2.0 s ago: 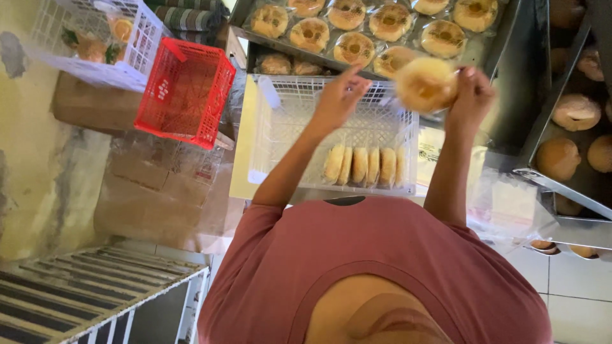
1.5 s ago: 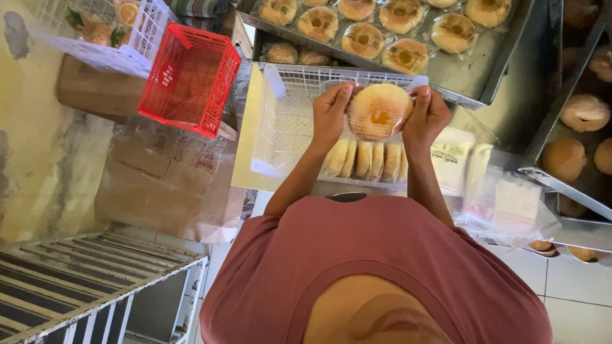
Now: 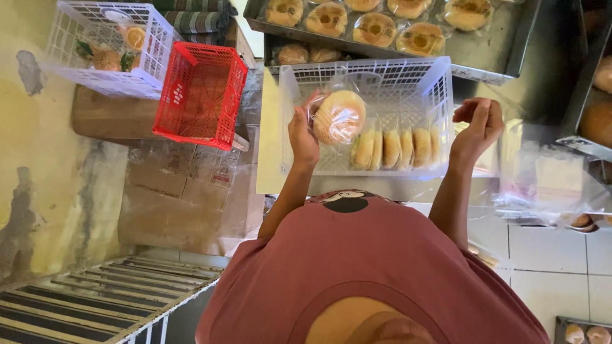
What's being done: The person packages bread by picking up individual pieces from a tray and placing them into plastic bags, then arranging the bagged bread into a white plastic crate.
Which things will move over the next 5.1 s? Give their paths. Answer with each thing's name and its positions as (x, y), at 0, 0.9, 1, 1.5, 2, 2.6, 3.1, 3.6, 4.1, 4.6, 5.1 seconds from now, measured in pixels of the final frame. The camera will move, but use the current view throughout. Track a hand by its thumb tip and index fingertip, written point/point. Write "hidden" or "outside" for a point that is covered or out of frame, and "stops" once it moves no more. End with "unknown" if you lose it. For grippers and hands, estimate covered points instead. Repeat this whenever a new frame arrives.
bagged round bread: (339, 118) (364, 140) (360, 137) (351, 134) (345, 154) (343, 158) (342, 164) (343, 169) stops
bagged round bread: (421, 40) (421, 40) (421, 40) (421, 40) (421, 40) (421, 40) (421, 40) (410, 56) (466, 22) (390, 153) (382, 156)
left hand: (294, 108)/(316, 93) (326, 109)/(354, 96) (330, 111)/(347, 100) (323, 109)/(330, 99) (350, 148)/(335, 127) (347, 171)/(336, 137) (349, 176)/(328, 138) (310, 145)/(308, 135) (338, 128)/(338, 117) (336, 117)/(350, 112) (330, 113)/(343, 117)
right hand: (489, 100)/(467, 106) (384, 109)/(375, 108) (382, 106)/(374, 108) (381, 106)/(374, 113) (351, 123)/(350, 121) (337, 140)/(345, 126) (429, 67)/(431, 67) (435, 46)/(443, 47) (492, 18)/(489, 22) (415, 106)/(414, 103) (409, 107)/(409, 130)

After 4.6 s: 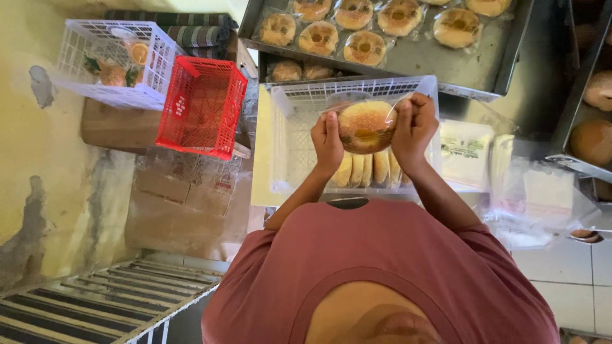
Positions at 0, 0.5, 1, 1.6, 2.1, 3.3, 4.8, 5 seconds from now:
bagged round bread: (366, 127) (362, 131) (354, 123) (341, 118) (333, 116) (327, 136) (325, 159) (321, 157)
left hand: (333, 115)/(346, 110) (326, 111)/(340, 115) (315, 107)/(333, 109) (304, 103)/(320, 105) (297, 110)/(309, 106) (344, 169)/(316, 126) (337, 152)/(320, 132) (333, 145)/(325, 126)
right hand: (408, 102)/(407, 100) (402, 104)/(403, 126) (389, 112)/(387, 118) (374, 134)/(371, 123) (352, 135)/(363, 103) (347, 119)/(338, 112) (388, 35)/(391, 36) (394, 27)/(403, 28)

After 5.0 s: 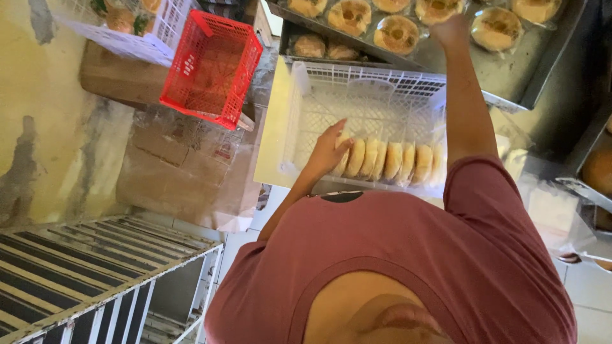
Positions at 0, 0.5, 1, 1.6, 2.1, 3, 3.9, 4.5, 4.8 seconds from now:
bagged round bread: (341, 155) (348, 170) stops
bagged round bread: (396, 34) (402, 32) (439, 35) (412, 127) (427, 128) (417, 130) (405, 140) (382, 148) (341, 121)
left hand: (352, 142)/(346, 120) (360, 125)/(363, 110) (361, 96)/(361, 80) (362, 109)/(369, 105) (376, 123)/(382, 108) (353, 119)/(370, 105) (359, 117)/(363, 118) (337, 114)/(352, 113) (312, 107)/(324, 100)
right hand: (432, 22)/(441, 25) (431, 14)/(430, 19) (490, 9)/(486, 12) (462, 96)/(457, 99) (479, 99)/(465, 108) (458, 119)/(472, 108) (435, 127)/(421, 124) (415, 123)/(405, 128) (441, 116)/(434, 121)

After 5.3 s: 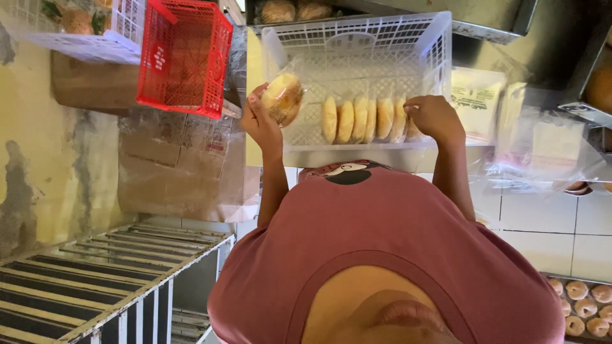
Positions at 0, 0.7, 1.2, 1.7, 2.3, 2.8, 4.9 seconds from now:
bagged round bread: (282, 99) (299, 107) (302, 108) (314, 125) (321, 121) (324, 118) (321, 127)
left hand: (251, 97)/(265, 86) (278, 94)/(290, 90) (280, 97)/(290, 92) (306, 97)/(314, 104) (320, 105)/(307, 95) (329, 125)/(317, 95) (309, 81)/(302, 56)
right hand: (408, 108)/(407, 108) (401, 113)/(397, 114) (388, 111)/(381, 107) (331, 132)/(332, 88) (329, 128)/(328, 91) (331, 140)/(322, 122) outside

